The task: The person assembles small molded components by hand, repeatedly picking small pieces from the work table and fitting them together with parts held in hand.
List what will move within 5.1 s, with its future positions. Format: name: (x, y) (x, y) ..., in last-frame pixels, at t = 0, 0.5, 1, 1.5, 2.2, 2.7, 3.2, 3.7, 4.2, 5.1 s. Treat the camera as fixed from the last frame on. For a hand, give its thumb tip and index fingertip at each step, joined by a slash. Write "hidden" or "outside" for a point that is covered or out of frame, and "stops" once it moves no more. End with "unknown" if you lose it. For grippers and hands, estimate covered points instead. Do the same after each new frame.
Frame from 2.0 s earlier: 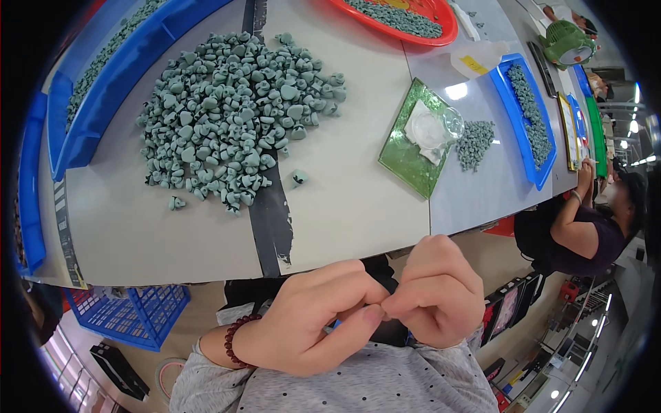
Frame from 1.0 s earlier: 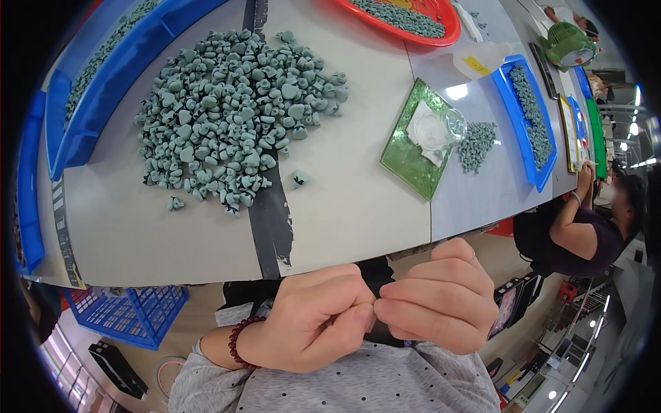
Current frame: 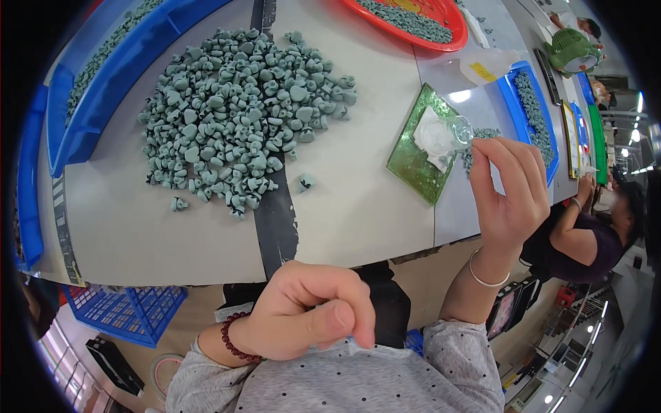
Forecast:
tiny gray-green plastic peg: (470, 145) (474, 146) (401, 300) (402, 306) (368, 313) hidden hidden hidden hidden hidden
gray-green molded figure body: hidden (352, 305) (350, 303) (348, 301) (360, 319) (381, 314) hidden hidden hidden hidden
tiny gray-green plastic peg: hidden hidden hidden hidden hidden hidden hidden hidden (437, 281) (390, 298)
small handful of gray-green molded parts: hidden (320, 300) (311, 304) (301, 307) (316, 301) (324, 298) (352, 282) (353, 285) (346, 294) hidden
left hand: (349, 307)/(365, 326) (351, 313)/(350, 291) (320, 308)/(350, 301) (349, 319)/(327, 282) (356, 326)/(342, 311) (383, 329)/(356, 294) (357, 260)/(359, 270) (359, 271)/(354, 274) (388, 295)/(382, 285) (395, 306)/(372, 302)
right hand: (479, 149)/(488, 145) (482, 154)/(493, 147) (396, 297)/(400, 286) (394, 300)/(401, 293) (367, 323)/(376, 314) (376, 307)/(389, 296) (539, 154)/(545, 148) (489, 181)/(492, 177) (436, 260)/(449, 261) (391, 291)/(400, 290)

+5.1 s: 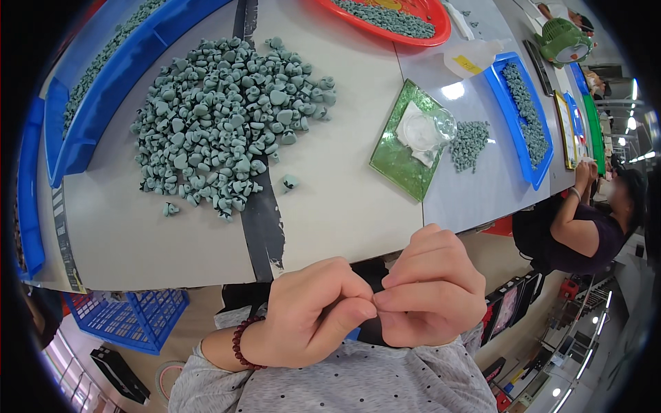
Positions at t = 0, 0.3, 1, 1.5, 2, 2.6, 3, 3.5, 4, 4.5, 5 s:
tiny gray-green plastic peg: (374, 300) (374, 309) (368, 309) (459, 134) (450, 137) (395, 294) (390, 303) (365, 298) hidden hidden hidden
gray-green molded figure body: hidden hidden hidden (337, 275) (325, 276) (342, 291) (349, 296) (356, 301) (358, 310) (363, 322) hidden
small handful of gray-green molded parts: hidden hidden hidden hidden hidden (300, 294) (295, 299) (291, 306) (287, 311) (297, 306) (331, 295)
left hand: (378, 309)/(357, 305) (385, 324)/(354, 309) (375, 324)/(350, 319) (341, 259)/(345, 268) (322, 265)/(345, 278) (344, 295)/(343, 292) (355, 320)/(354, 306) (341, 302)/(340, 300) (345, 314)/(330, 296) (357, 337)/(339, 305) (325, 267)/(313, 267)
right hand: (378, 293)/(382, 292) (388, 299)/(386, 303) (384, 311)/(380, 299) (471, 144)/(479, 136) (465, 148)/(471, 141) (388, 289)/(397, 280) (384, 296)/(396, 287) (369, 299)/(380, 296) (368, 302)/(378, 308) (354, 329)/(365, 310) (540, 149)/(544, 145)

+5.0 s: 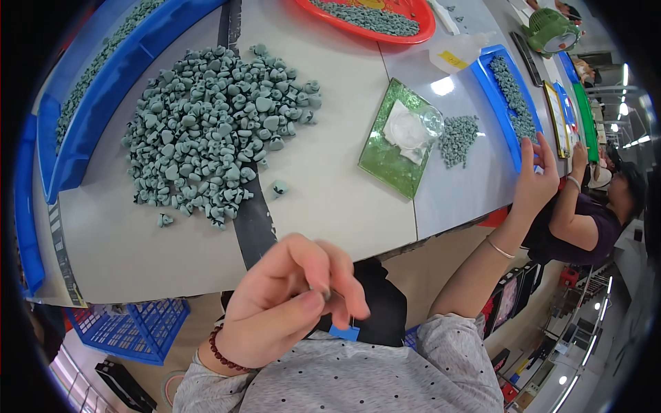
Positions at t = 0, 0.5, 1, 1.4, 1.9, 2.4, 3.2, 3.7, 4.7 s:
tiny gray-green plastic peg: hidden hidden (365, 291) (373, 303) (443, 132) (433, 136) (361, 296) (346, 296) hidden
gray-green molded figure body: hidden hidden hidden hidden (334, 335) (321, 303) (331, 297) (338, 300) (417, 273)
small handful of gray-green molded parts: (324, 295) hidden hidden hidden (288, 325) (265, 310) (268, 309) (281, 306) (305, 301)
left hand: (317, 268)/(306, 269) (276, 282)/(313, 313) (340, 292)/(350, 290) (353, 298)/(354, 294) (338, 362)/(338, 334) (322, 321)/(318, 306) (329, 310)/(303, 287) (332, 307)/(312, 300) (353, 308)/(346, 302)
right hand: (530, 140)/(534, 135) (473, 168)/(475, 164) (370, 285)/(374, 282) (377, 288)/(387, 283) (456, 141)/(465, 136) (451, 142)/(456, 138) (364, 290)/(368, 279) (357, 297)/(359, 279) (406, 254)/(420, 228)

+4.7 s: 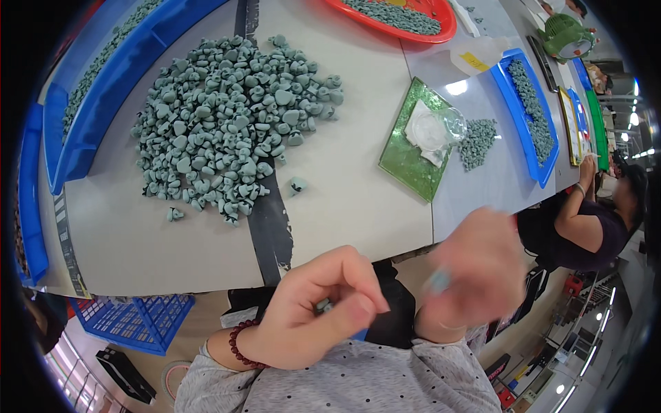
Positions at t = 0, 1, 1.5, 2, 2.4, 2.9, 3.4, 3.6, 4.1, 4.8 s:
tiny gray-green plastic peg: hidden hidden (435, 267) (389, 308) (389, 318) (470, 142) (459, 137) (444, 176) (375, 308) hidden
gray-green molded figure body: hidden hidden hidden hidden hidden (322, 304) (349, 320) (337, 300) (358, 308) (364, 308)
small handful of gray-green molded parts: (324, 306) hidden hidden hidden hidden hidden (300, 306) hidden hidden hidden
left hand: (375, 315)/(365, 308) (327, 285)/(335, 319) (384, 312)/(384, 294) (377, 303)/(374, 305) (387, 316)/(370, 314) (326, 325)/(350, 295) (351, 329)/(340, 311) (334, 314)/(346, 290) (354, 319)/(336, 301) (361, 319)/(346, 301)
right hand: (429, 261)/(445, 236) (503, 156)/(505, 149) (430, 266)/(445, 260) (390, 302)/(400, 300) (382, 314)/(398, 311) (481, 149)/(490, 145) (474, 148)/(481, 138) (478, 199)/(495, 191) (375, 298)/(385, 290) (372, 300)/(381, 299)

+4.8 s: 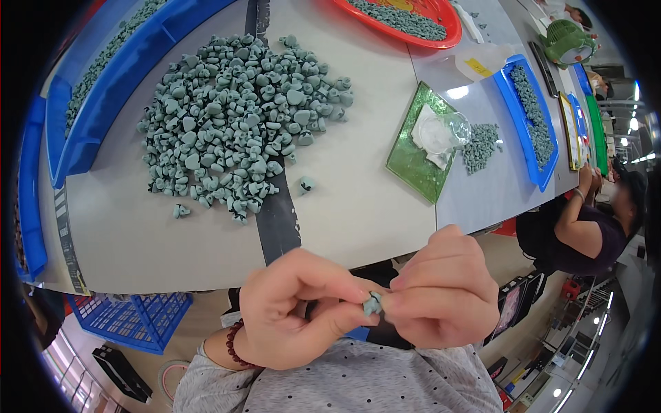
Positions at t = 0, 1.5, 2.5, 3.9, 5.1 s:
tiny gray-green plastic peg: hidden hidden (368, 300) (413, 299) (387, 305)
gray-green molded figure body: hidden hidden hidden (361, 310) (381, 313)
left hand: (368, 315)/(354, 297) (341, 309)/(340, 302) (374, 311)/(350, 302) (364, 315)/(354, 296) (380, 328)/(361, 315)
right hand: (378, 296)/(389, 294) (507, 162)/(509, 160) (374, 293)/(382, 298) (406, 283)/(420, 282) (389, 313)/(397, 298)

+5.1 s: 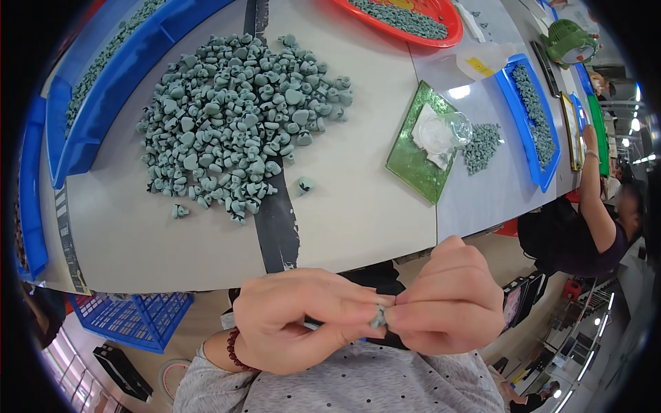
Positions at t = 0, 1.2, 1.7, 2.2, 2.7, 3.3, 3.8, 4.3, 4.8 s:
large handful of gray-green molded parts: hidden (194, 88) (136, 65) (120, 85) (192, 266) (302, 328) (324, 323) (315, 338) (317, 338)
left hand: (377, 332)/(358, 319) (244, 137)/(240, 84) (143, 11)/(149, 35) (116, 48)/(116, 54) (170, 210)/(167, 215) (291, 258)/(328, 278) (350, 318)/(370, 341) (357, 337)/(351, 334) (356, 333)/(357, 331)
right hand: (386, 317)/(394, 303) (545, 192)/(551, 179) (524, 202)/(516, 197) (519, 194)/(503, 195) (475, 187)/(482, 181) (476, 182)/(482, 176) (439, 296)/(455, 297) (369, 324)/(373, 321) (382, 311)/(382, 318)

